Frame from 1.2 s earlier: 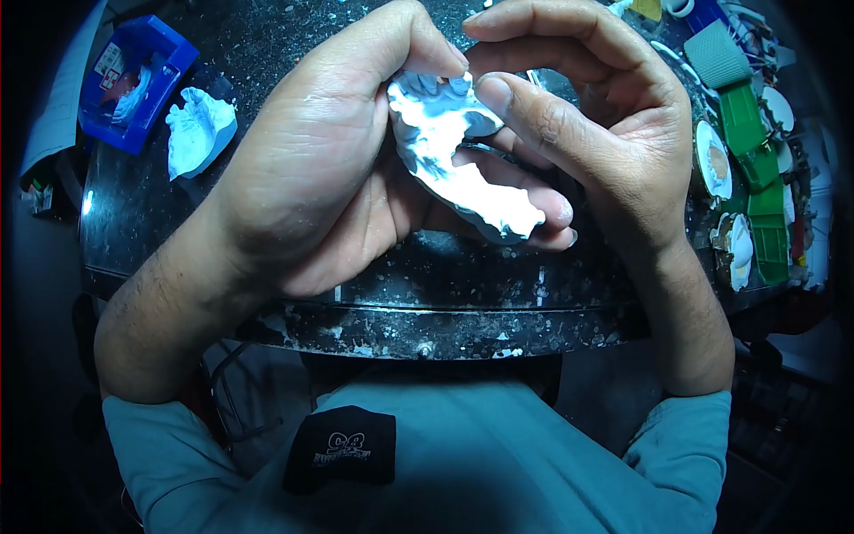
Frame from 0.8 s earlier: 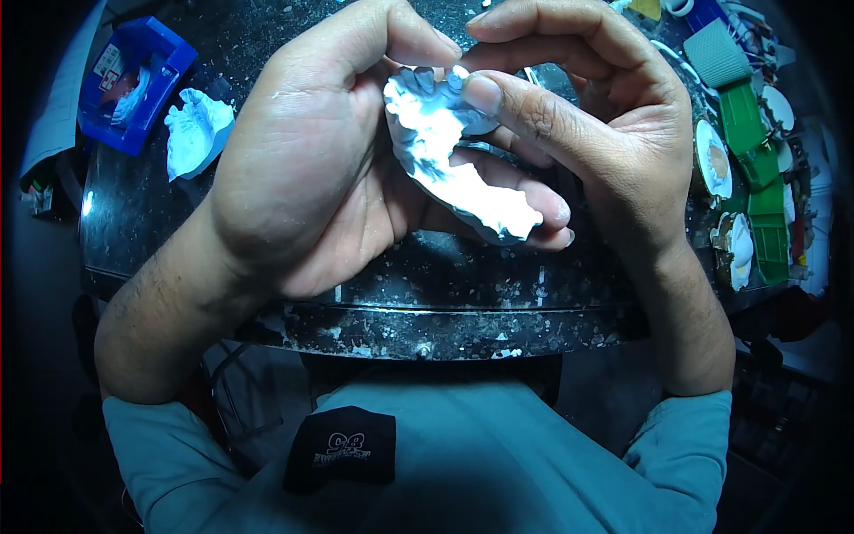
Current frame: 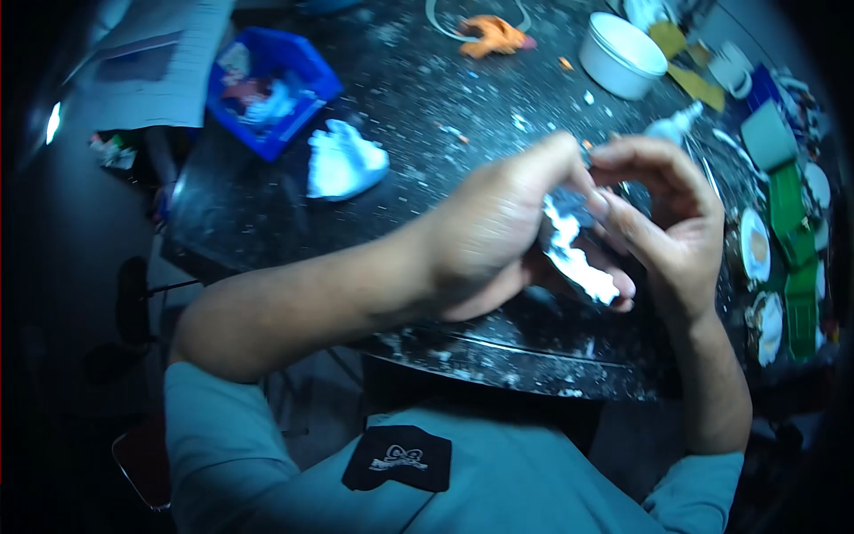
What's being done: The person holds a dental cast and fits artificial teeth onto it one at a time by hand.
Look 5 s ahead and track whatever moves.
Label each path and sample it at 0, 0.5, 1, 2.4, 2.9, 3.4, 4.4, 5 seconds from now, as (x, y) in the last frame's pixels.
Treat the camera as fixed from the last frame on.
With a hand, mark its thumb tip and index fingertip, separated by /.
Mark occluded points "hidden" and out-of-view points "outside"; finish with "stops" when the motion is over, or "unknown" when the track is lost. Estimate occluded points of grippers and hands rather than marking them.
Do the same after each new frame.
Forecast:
white plaster dental cast: (570, 254) (567, 244) (559, 243) stops
left hand: (584, 169)/(617, 207) (573, 173)/(621, 199) (569, 165)/(632, 212) (569, 155)/(644, 195) (572, 160)/(646, 195) (572, 160)/(652, 189) (574, 156)/(641, 194) (570, 157)/(641, 194)
right hand: (598, 209)/(602, 155) (593, 207)/(594, 188) (593, 210)/(587, 187) (591, 200)/(587, 174) (595, 202)/(580, 169) (598, 198)/(586, 164) (591, 207)/(581, 177) (588, 208)/(580, 178)

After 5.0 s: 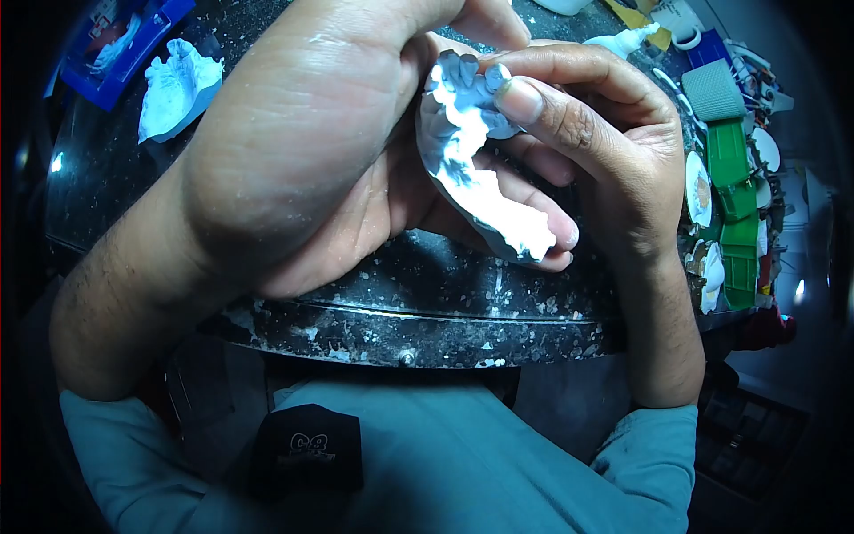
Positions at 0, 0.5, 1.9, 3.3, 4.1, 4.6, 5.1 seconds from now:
white plaster dental cast: (463, 164) (450, 142) (447, 156) (452, 163) (519, 187) (631, 178) (686, 69)
small artificial tooth: (498, 75) (480, 62) (489, 78) (493, 79) (556, 152) (629, 274) (705, 198)
left hand: (486, 21)/(606, 89) (456, 15)/(555, 121) (457, 19)/(552, 127) (466, 19)/(585, 127) (630, 56)/(607, 48) (520, 297)/(771, 81) unknown
right hand: (513, 107)/(499, 68) (552, 77)/(506, 55) (523, 100)/(493, 67) (525, 102)/(493, 64) (623, 215)/(630, 42) (590, 252)/(717, 32) (680, 257)/(625, 168)

